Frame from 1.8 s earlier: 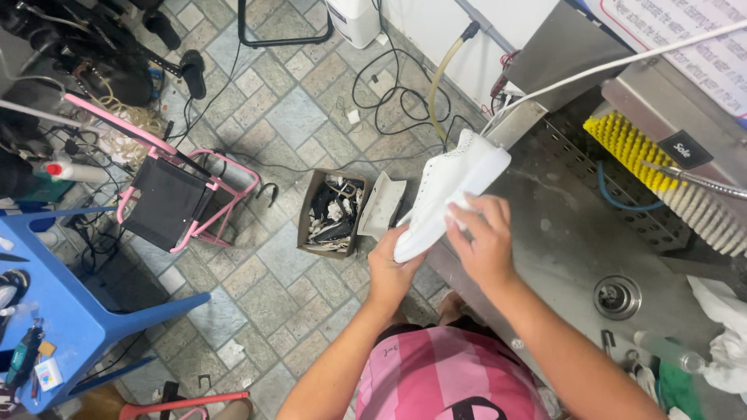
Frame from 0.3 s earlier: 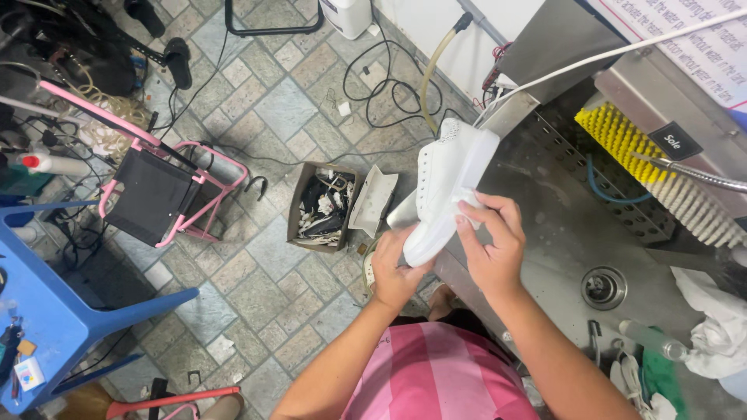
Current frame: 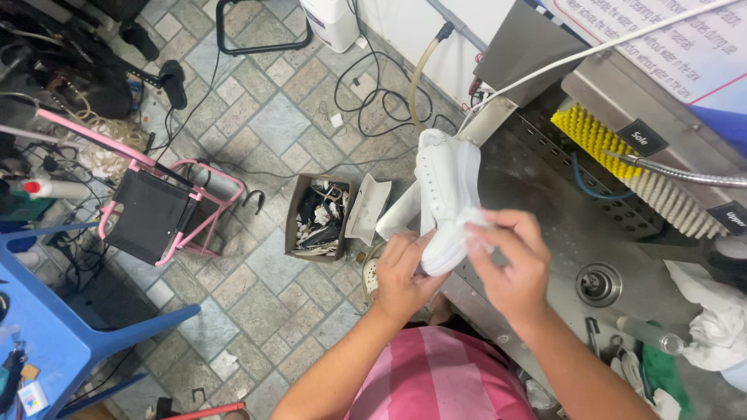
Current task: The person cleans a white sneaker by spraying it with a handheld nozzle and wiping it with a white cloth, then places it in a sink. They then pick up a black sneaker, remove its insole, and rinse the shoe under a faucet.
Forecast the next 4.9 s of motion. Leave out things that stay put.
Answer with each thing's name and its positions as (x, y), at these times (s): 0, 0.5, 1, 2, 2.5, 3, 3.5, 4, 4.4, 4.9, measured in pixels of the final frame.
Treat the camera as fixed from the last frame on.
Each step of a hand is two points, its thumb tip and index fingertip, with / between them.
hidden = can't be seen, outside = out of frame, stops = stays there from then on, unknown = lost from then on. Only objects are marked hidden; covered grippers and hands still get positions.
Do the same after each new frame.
white leather sneaker: (447, 196) (481, 181) (453, 203) (475, 225) (480, 224) (475, 218) (427, 216) (430, 215) (427, 214) (420, 221)
small white cleaning sponge: (472, 220) (524, 224) (559, 199) (543, 189) (556, 180) (564, 192) (486, 194) (459, 205) (432, 205) (448, 206)
left hand: (449, 264)/(435, 231) (490, 245)/(493, 195) (497, 249)/(504, 194) (427, 258)/(429, 191) (425, 264)/(438, 198) (419, 260)/(429, 203) (407, 217)/(411, 211) (430, 241)/(407, 197) (421, 253)/(402, 198) (410, 257)/(398, 198)
right hand: (465, 240)/(468, 224) (502, 244)/(514, 232) (524, 221)/(536, 205) (574, 195)/(552, 182) (586, 190)/(571, 174) (559, 201)/(573, 179) (475, 209)/(488, 195) (450, 221)/(460, 210) (434, 213)/(441, 203) (454, 213)/(450, 207)

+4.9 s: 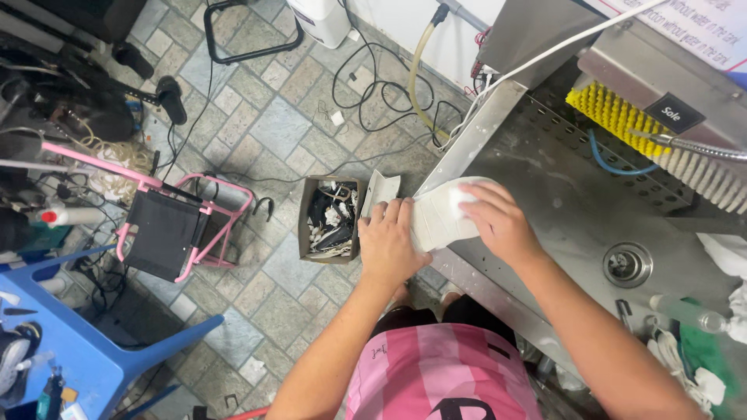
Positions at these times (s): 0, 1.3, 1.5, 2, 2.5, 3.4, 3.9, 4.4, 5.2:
white leather sneaker: (433, 218) (442, 209) (443, 213) (448, 208) (446, 209) (452, 214) (454, 209) (453, 218) (455, 222)
small white cleaning sponge: (461, 201) (480, 198) (481, 188) (510, 198) (458, 218) (440, 201) (443, 200) (462, 232) (444, 220)
left hand: (426, 255)/(408, 196) (431, 248)/(411, 196) (432, 250)/(413, 198) (433, 248)/(415, 197) (433, 249)/(412, 197) (443, 246)/(422, 199) (441, 247)/(421, 197) (431, 268)/(405, 208) (430, 269)/(407, 212)
right hand: (468, 208)/(464, 202) (490, 204)/(484, 200) (491, 198)/(490, 196) (515, 207)/(519, 204) (456, 232)/(456, 223) (449, 209)/(444, 205) (450, 213)/(449, 210) (462, 248)/(462, 239) (442, 233)/(440, 206)

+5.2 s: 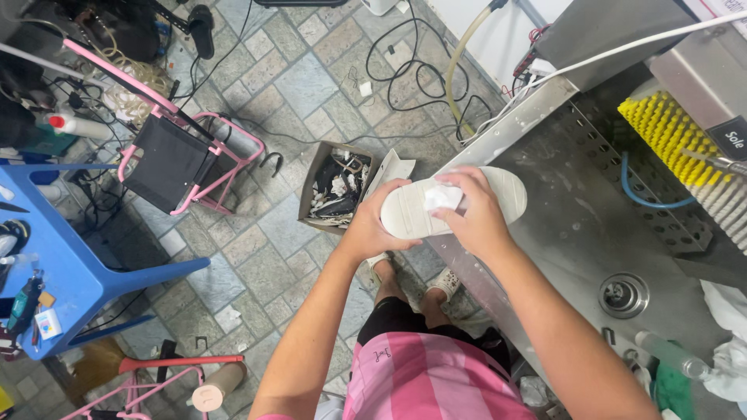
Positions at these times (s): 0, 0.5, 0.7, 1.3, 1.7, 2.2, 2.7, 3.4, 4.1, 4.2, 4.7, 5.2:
white leather sneaker: (453, 204) (453, 200) (454, 201) (454, 201) (456, 206) (455, 204) (459, 211) (461, 213) (467, 211) (464, 206) (462, 204) (465, 196)
small white cleaning sponge: (442, 198) (443, 217) (445, 209) (448, 204) (446, 207) (437, 208) (433, 234) (427, 218) (411, 202) (411, 207) (444, 207) (549, 204)
left hand: (417, 245)/(408, 183) (419, 243)/(407, 182) (421, 245)/(409, 183) (419, 245)/(409, 184) (420, 248)/(410, 188) (421, 247)/(410, 188) (422, 249)/(414, 190) (422, 248)/(416, 190) (427, 248)/(420, 190) (423, 247)/(417, 189) (423, 247)/(415, 185) (418, 228)/(411, 178)
right hand: (438, 212)/(442, 183) (440, 228)/(443, 208) (440, 214)/(443, 195) (447, 226)/(450, 212) (434, 211)/(446, 200) (433, 223)/(437, 213) (434, 239)/(430, 235) (436, 227)/(427, 222) (418, 209)/(414, 206) (422, 220)/(414, 216) (443, 220)/(443, 216) (543, 204)/(548, 198)

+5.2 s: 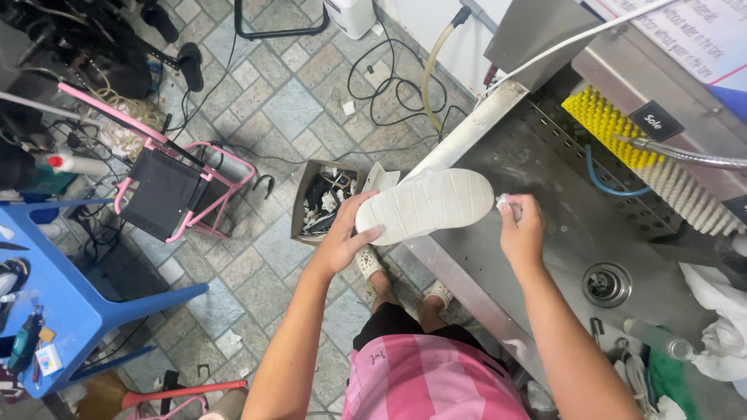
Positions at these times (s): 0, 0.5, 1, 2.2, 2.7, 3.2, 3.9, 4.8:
white leather sneaker: (425, 205) (510, 240) (524, 270) (621, 365) outside outside outside (492, 235)
small white cleaning sponge: (508, 205) (524, 321) (589, 347) outside outside outside outside (565, 265)
left hand: (384, 239)/(373, 193) (463, 296)/(476, 267) (446, 302)/(474, 311) (573, 380)/(563, 366) outside outside outside (496, 305)/(484, 277)
right hand: (503, 206)/(506, 200) (548, 294)/(515, 287) (638, 346)/(611, 324) outside outside outside outside (574, 256)/(567, 244)

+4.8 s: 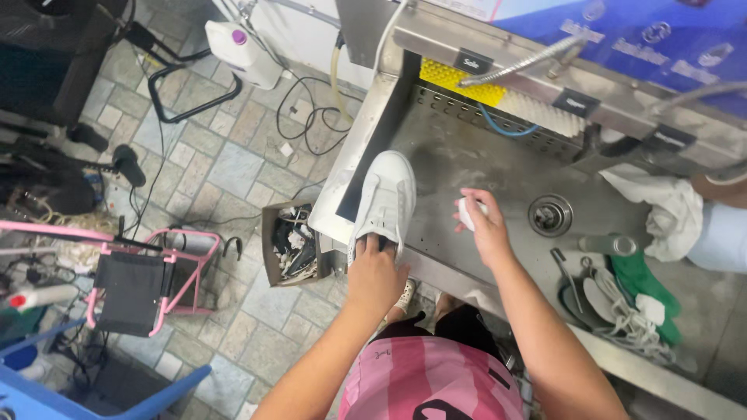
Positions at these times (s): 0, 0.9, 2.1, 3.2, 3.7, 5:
white leather sneaker: (384, 208) (365, 217) (383, 205) (360, 209) (361, 203) (375, 211)
small white cleaning sponge: (469, 212) (362, 227) (368, 227) (395, 193) (373, 212) (399, 189)
left hand: (408, 268)/(392, 247) (356, 257)/(369, 208) (358, 219)/(378, 186) (384, 245)/(387, 207) (343, 202)/(364, 190) (367, 180)/(374, 184)
right hand: (470, 201)/(465, 194) (367, 247)/(360, 228) (372, 241)/(363, 224) (397, 205)/(398, 191) (373, 223)/(374, 206) (408, 203)/(396, 198)

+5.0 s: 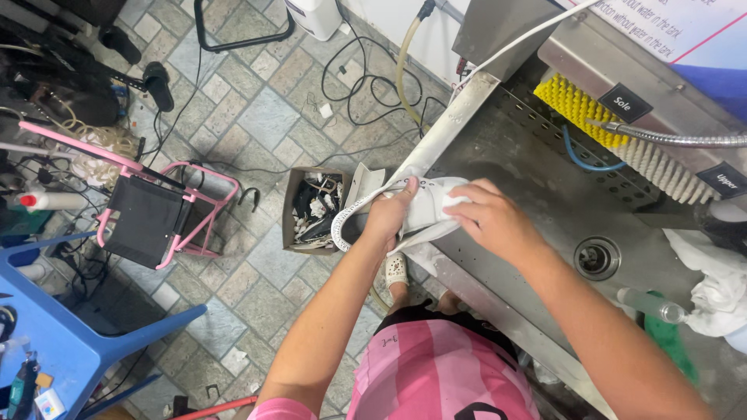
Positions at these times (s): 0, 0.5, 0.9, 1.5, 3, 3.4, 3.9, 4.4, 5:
white leather sneaker: (414, 212) (416, 213) (416, 203) stops
small white cleaning sponge: (453, 203) (459, 208) (474, 183) (420, 199) (436, 191) (408, 205) (449, 198) (400, 224) (441, 182)
left hand: (415, 180)/(420, 182) (411, 195)/(433, 195) (407, 214)/(426, 179) (417, 228)/(428, 176) (408, 194)/(413, 185) (401, 185)/(412, 184) (397, 187)/(418, 184) (395, 182)/(421, 181) (397, 188)/(419, 182)
right hand: (458, 221)/(447, 213) (461, 222)/(449, 204) (466, 195)/(473, 174) (425, 206)/(429, 195) (438, 196)/(439, 184) (414, 218)/(414, 206) (440, 201)/(446, 188) (412, 234)/(408, 224) (434, 195)/(438, 184)

